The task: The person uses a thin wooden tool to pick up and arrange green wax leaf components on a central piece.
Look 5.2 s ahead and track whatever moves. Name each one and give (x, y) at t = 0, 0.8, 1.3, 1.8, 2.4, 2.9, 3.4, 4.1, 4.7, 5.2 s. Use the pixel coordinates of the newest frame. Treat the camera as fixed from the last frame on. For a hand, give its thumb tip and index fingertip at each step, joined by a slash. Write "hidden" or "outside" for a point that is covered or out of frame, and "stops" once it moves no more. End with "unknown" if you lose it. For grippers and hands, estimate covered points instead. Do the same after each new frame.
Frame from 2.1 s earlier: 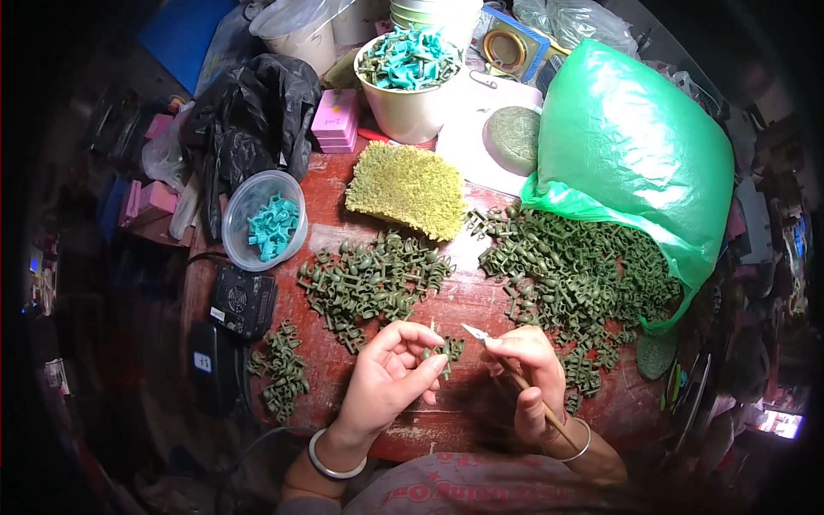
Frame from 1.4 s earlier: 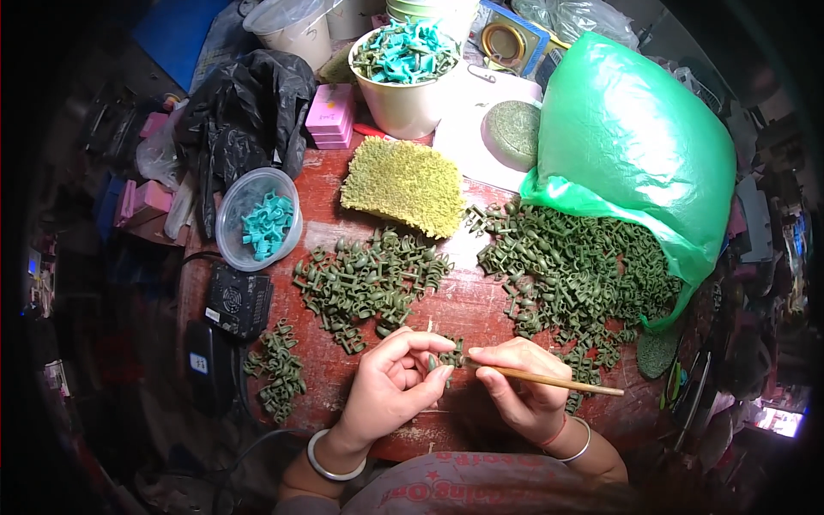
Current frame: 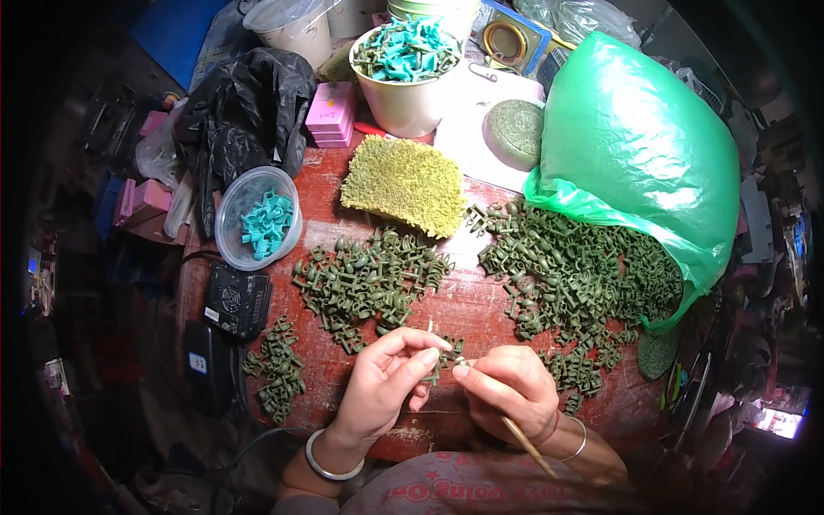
wooden-handled craft knife: (500, 415) (491, 421) (492, 421) (532, 373) (523, 396) (531, 392) (526, 398) (532, 388) (525, 404) (529, 391)
left hand: (431, 353)/(443, 344) (422, 346)/(434, 357) (422, 346)/(432, 359) (424, 344)/(441, 353) (429, 349)/(448, 360) (428, 350)/(445, 360) (430, 348)/(449, 360) (430, 350)/(450, 359) (436, 350)/(449, 360) (426, 351)/(441, 361)
right hand: (470, 387)/(461, 369) (463, 400)/(450, 381) (463, 403)/(449, 382) (482, 367)/(482, 352) (469, 379)/(467, 364) (474, 375)/(478, 362) (465, 382)/(467, 365) (472, 376)/(479, 359) (463, 383)/(472, 365) (474, 373)/(481, 356)

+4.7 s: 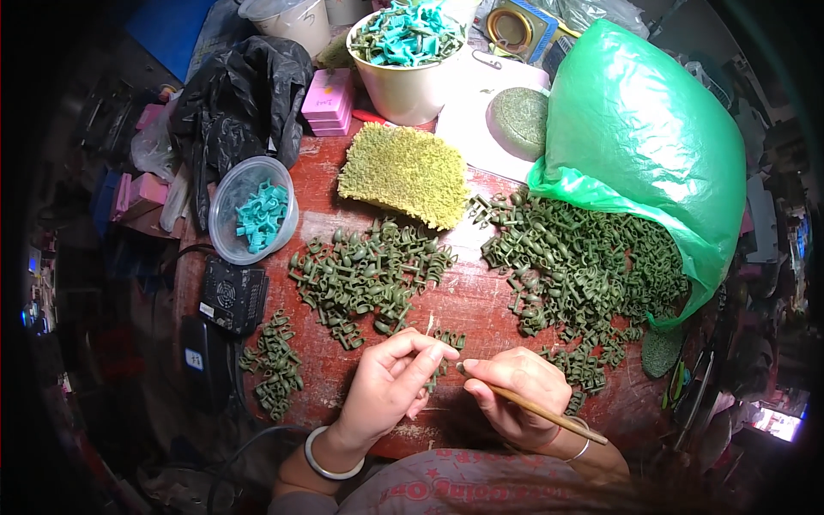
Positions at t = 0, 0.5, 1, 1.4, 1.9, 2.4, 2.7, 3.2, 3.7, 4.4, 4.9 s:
wooden-handled craft knife: (528, 404) (533, 391) (480, 373) (488, 368) (501, 377) (514, 382) (518, 407) (511, 410) (500, 420) (507, 420) (518, 414)
green wax piece: (433, 372) (429, 372) (391, 361) (390, 359) (411, 366) (402, 364) (401, 366) (401, 366) (396, 365) (397, 364) hidden
green wax piece: (452, 340) (452, 340) (452, 340) (454, 344) (453, 359) (444, 361) (441, 362) (434, 363) (432, 366) (426, 372) (424, 370)
left hand: (436, 346)/(450, 356) (426, 348)/(442, 357) (418, 344)/(412, 359) (418, 342)/(417, 345) (454, 371)/(454, 346) (444, 361)/(447, 332) (443, 362)/(450, 338) (438, 360)/(447, 341) (429, 349)/(442, 344) (427, 345)/(440, 355) (425, 342)/(440, 350)
right hand: (465, 381)/(473, 363) (476, 371)/(483, 354) (465, 360)/(468, 347) (467, 355)/(471, 350) (463, 374)/(472, 356) (487, 366)/(490, 332) (482, 377)/(477, 358) (478, 380)/(470, 362) (466, 397)/(456, 374) (466, 401)/(454, 379) (476, 388)/(465, 371)

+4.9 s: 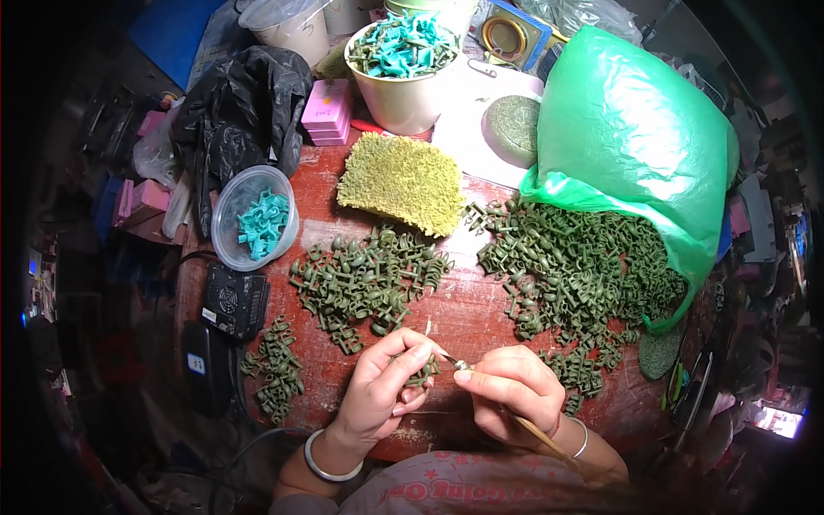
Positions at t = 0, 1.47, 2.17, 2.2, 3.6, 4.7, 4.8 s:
wooden-handled craft knife: (515, 416) (499, 377) (555, 351) (554, 352) (558, 347) (561, 340) (522, 339)
green wax piece: hidden (412, 379) (405, 375) (406, 375) (403, 376) (398, 369) (393, 367)
green wax piece: (422, 373) (450, 371) (441, 361) (441, 361) (441, 361) (426, 362) (412, 361)
left hand: (423, 347)/(438, 355) (458, 384)/(454, 348) (450, 385)/(450, 340) (449, 386)/(450, 341) (451, 386)/(438, 333) (426, 387)/(433, 341) (402, 379)/(418, 332)
right hand: (474, 391)/(462, 374) (468, 368)/(475, 345) (522, 346)/(502, 343) (519, 347)/(499, 345) (526, 341)/(509, 337) (526, 330)/(512, 312) (487, 322)/(480, 311)

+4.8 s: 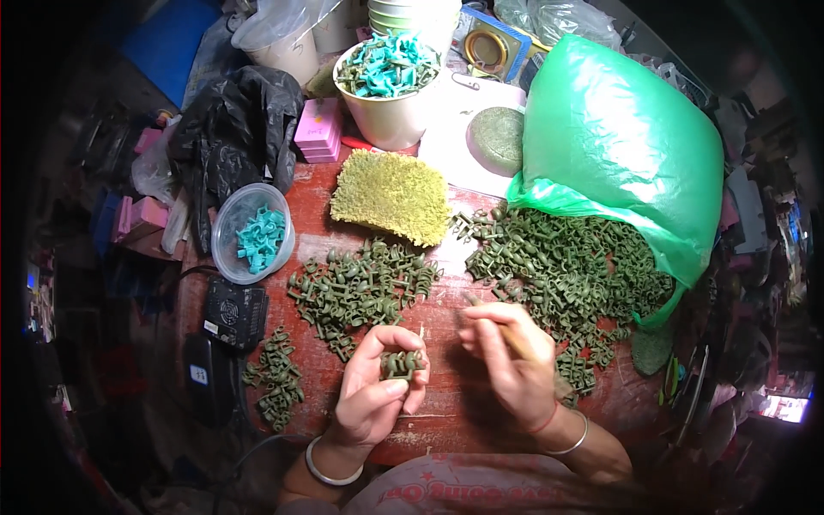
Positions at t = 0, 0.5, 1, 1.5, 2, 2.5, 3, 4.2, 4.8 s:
wooden-handled craft knife: (512, 340) (425, 323) (473, 371) (494, 377) (485, 383) (507, 375) (524, 384) (490, 406) (487, 413)
green wax piece: (389, 371) (395, 379) (400, 387) (394, 367) (394, 368) (394, 367) (394, 364) (390, 372) (390, 375)
green wax piece: (407, 364) (379, 385) hidden hidden hidden hidden hidden hidden hidden
green wax piece: hidden (409, 292) (436, 350) (437, 360) (439, 359) (437, 360) (430, 366) stops
left hand: (398, 382)/(412, 337) (377, 353)/(382, 350) (411, 351)/(420, 345) (413, 363)/(420, 343) (421, 364)/(434, 339) (417, 365)/(427, 339) (416, 369)/(420, 345) (425, 368)/(431, 345) (423, 370)/(429, 350)
right hand: (478, 325)/(471, 315) (423, 312)/(417, 293) (456, 378)/(451, 362) (453, 382)/(463, 374) (458, 392)/(460, 378) (478, 370)/(481, 334) (482, 364)/(478, 352) (462, 382)/(455, 370) (460, 396)/(448, 377)

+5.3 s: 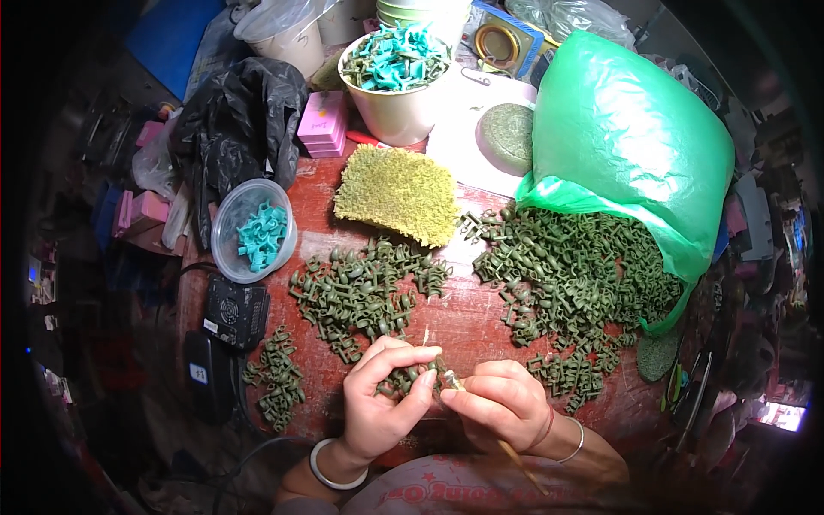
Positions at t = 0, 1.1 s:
wooden-handled craft knife: (491, 427) (512, 417)
right hand: (460, 409)/(451, 390) (470, 401)/(473, 382)

